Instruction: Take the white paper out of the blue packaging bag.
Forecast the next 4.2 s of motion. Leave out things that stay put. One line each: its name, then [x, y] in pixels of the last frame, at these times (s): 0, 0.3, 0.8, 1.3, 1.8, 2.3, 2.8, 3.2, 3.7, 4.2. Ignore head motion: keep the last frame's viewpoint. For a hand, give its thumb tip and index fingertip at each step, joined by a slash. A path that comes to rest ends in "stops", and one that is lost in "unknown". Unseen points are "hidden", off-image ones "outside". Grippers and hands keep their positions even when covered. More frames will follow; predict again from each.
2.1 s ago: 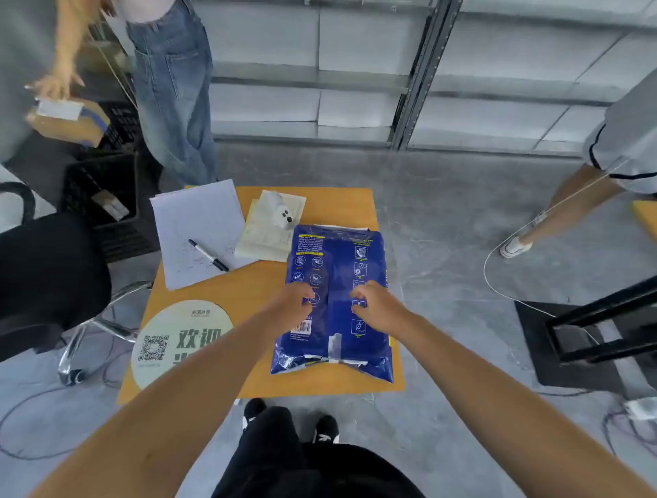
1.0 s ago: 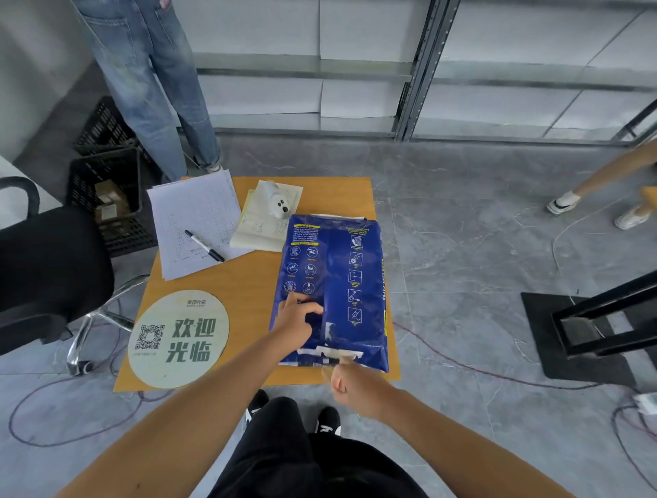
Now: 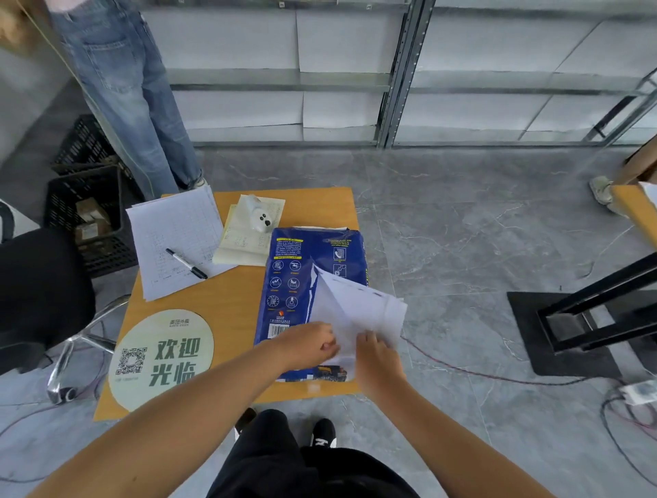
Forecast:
blue paper packaging bag: [314, 298] [315, 288] [319, 286] [323, 286] [323, 283] [322, 274] stops
stack of white paper: [327, 312] [327, 312] [327, 312] [327, 312] [327, 312] [276, 360] [282, 361] [278, 378] [283, 409] outside
left hand: [339, 345]/[322, 354] [299, 336]/[286, 340] [250, 355]/[254, 354] [259, 348]/[257, 359] [258, 357]/[256, 360] [249, 369]/[246, 384] [261, 365]/[263, 371] [268, 371]/[272, 373] [261, 366]/[269, 371] [254, 404]/[255, 408]
right hand: [365, 361]/[363, 338] [372, 349]/[370, 347] [364, 354]/[367, 361] [363, 344]/[363, 362] [359, 340]/[362, 357] [360, 370]/[359, 374] [356, 353]/[356, 356] [353, 350]/[350, 355] [350, 359]/[346, 356] [351, 395]/[348, 380]

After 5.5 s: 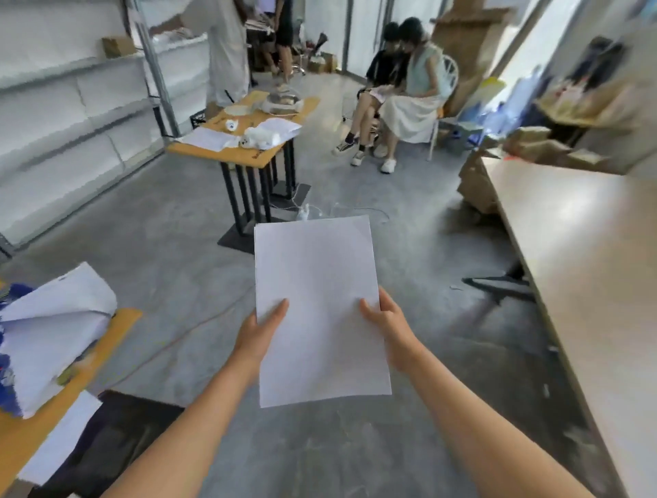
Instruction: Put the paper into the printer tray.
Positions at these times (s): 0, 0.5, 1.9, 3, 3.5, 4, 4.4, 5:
stack of white paper: [319, 310] outside hidden hidden hidden hidden hidden hidden
left hand: [289, 304]/[287, 301] outside unknown
right hand: [357, 305]/[354, 293] outside unknown

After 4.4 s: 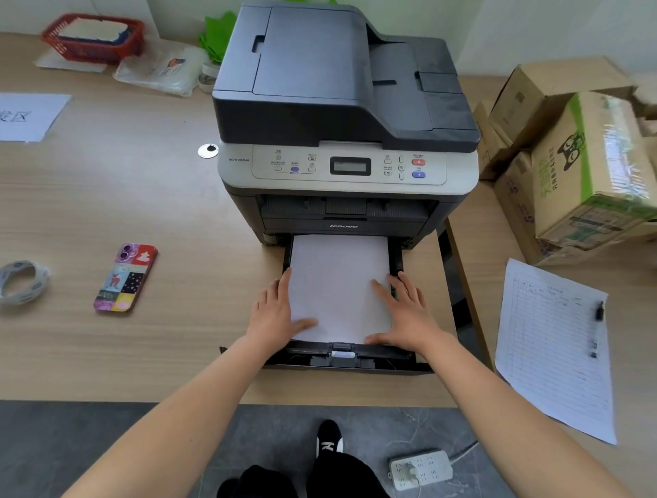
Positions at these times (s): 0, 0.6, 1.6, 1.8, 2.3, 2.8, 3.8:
stack of white paper: [340, 287] [375, 317] [375, 317] [375, 317] [375, 317] [375, 317] hidden
black printer paper tray: [342, 310] [342, 310] [346, 309] [350, 308] [350, 308] [347, 279] [344, 242]
left hand: [317, 317]/[284, 269] [292, 292]/[270, 277] [285, 309]/[299, 302] [285, 311]/[291, 295] [324, 382]/[291, 294] [304, 316]/[297, 287] [298, 261]/[311, 239]
right hand: [364, 339]/[377, 277] [382, 308]/[386, 274] [396, 307]/[391, 304] [400, 309]/[399, 302] [373, 372]/[398, 294] [394, 300]/[396, 284] [388, 266]/[383, 247]

